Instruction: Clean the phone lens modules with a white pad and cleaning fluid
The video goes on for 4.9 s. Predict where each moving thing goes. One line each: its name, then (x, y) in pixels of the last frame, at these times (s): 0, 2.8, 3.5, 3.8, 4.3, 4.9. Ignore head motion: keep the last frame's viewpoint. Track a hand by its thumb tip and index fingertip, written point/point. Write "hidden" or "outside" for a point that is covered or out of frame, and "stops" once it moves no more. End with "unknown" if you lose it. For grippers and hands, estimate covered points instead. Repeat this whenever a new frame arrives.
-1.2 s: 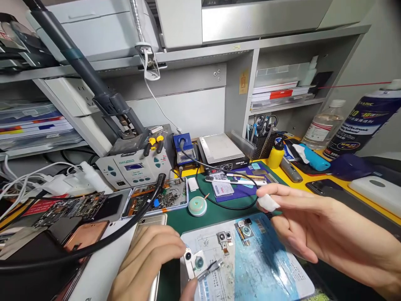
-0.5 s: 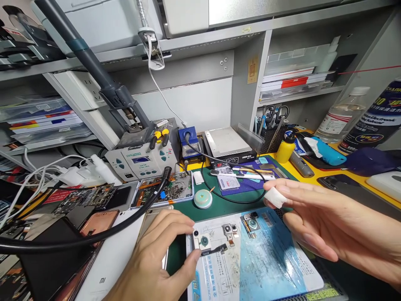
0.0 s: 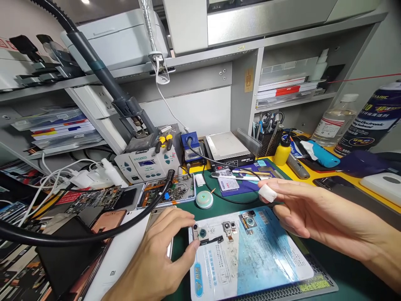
white cleaning pad: (268, 193) (275, 190) (274, 185) (273, 185) (270, 184) (269, 183)
right hand: (267, 185)/(268, 190) (271, 180)/(270, 181) (270, 177)/(271, 180) (270, 179)/(272, 179) (266, 181)/(268, 182) (264, 177)/(265, 181)

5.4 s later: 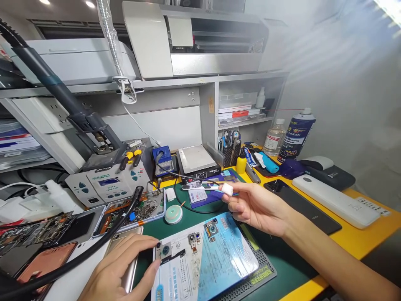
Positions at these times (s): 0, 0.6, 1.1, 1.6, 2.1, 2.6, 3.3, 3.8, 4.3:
white cleaning pad: (227, 190) (224, 201) (224, 209) (223, 212) (223, 216) (218, 230) (217, 230) stops
left hand: (156, 257)/(156, 245) (182, 241)/(175, 223) (225, 213)/(228, 213) (224, 217)/(224, 208) (198, 257)/(200, 244) (199, 255)/(211, 248) (201, 244)/(209, 252) (203, 241)/(211, 250) (201, 239)/(208, 248)
right hand: (223, 182)/(223, 189) (221, 190)/(222, 201) (227, 197)/(216, 201) (224, 203)/(214, 207) (225, 211)/(218, 209) (220, 236)/(216, 223) (215, 239)/(213, 222) (216, 237)/(212, 221) (216, 227)/(212, 221)

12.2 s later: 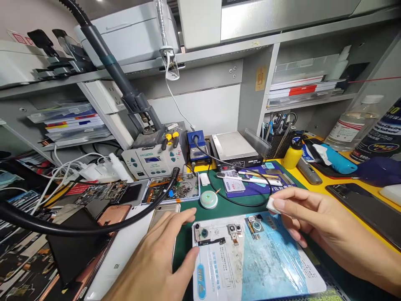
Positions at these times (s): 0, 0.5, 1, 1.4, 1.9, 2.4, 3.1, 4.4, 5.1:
white cleaning pad: (273, 205) (273, 205) (272, 206) (273, 202) (283, 191) (287, 191) (287, 187) (283, 194) (281, 196)
square single-lens camera module: (256, 226) (256, 226) (256, 226) (256, 226) (257, 226) (263, 226) (270, 223) stops
left hand: (188, 242)/(194, 212) (191, 236)/(202, 211) (193, 237)/(200, 211) (233, 236)/(242, 208) (258, 228)/(264, 202) (264, 224)/(272, 200) (272, 223)/(275, 198) (237, 228)/(249, 208) (189, 230)/(201, 205)
right hand: (271, 204)/(270, 206) (272, 205)/(270, 208) (273, 206)/(271, 210) (272, 201)/(271, 204) (282, 186)/(281, 194) (285, 186)/(285, 195) (287, 182)/(287, 193) (281, 187)/(281, 198) (282, 189)/(279, 201)

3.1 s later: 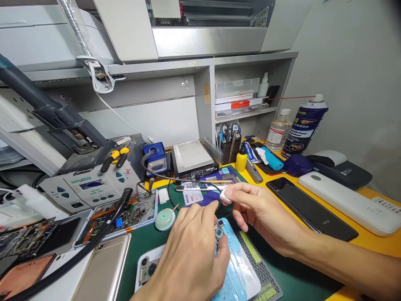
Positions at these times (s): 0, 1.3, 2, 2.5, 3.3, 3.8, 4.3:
white cleaning pad: (226, 196) (223, 203) (221, 206) stops
left hand: (218, 233)/(221, 206) (184, 249)/(197, 223) (124, 273)/(142, 235) (134, 277)/(153, 242) (134, 274)/(153, 236) (132, 277)/(151, 239) (172, 260)/(184, 233)
right hand: (224, 191)/(226, 201) (219, 197)/(222, 206) (220, 200)/(222, 210) (219, 198)/(225, 213) (219, 201)/(223, 213) stops

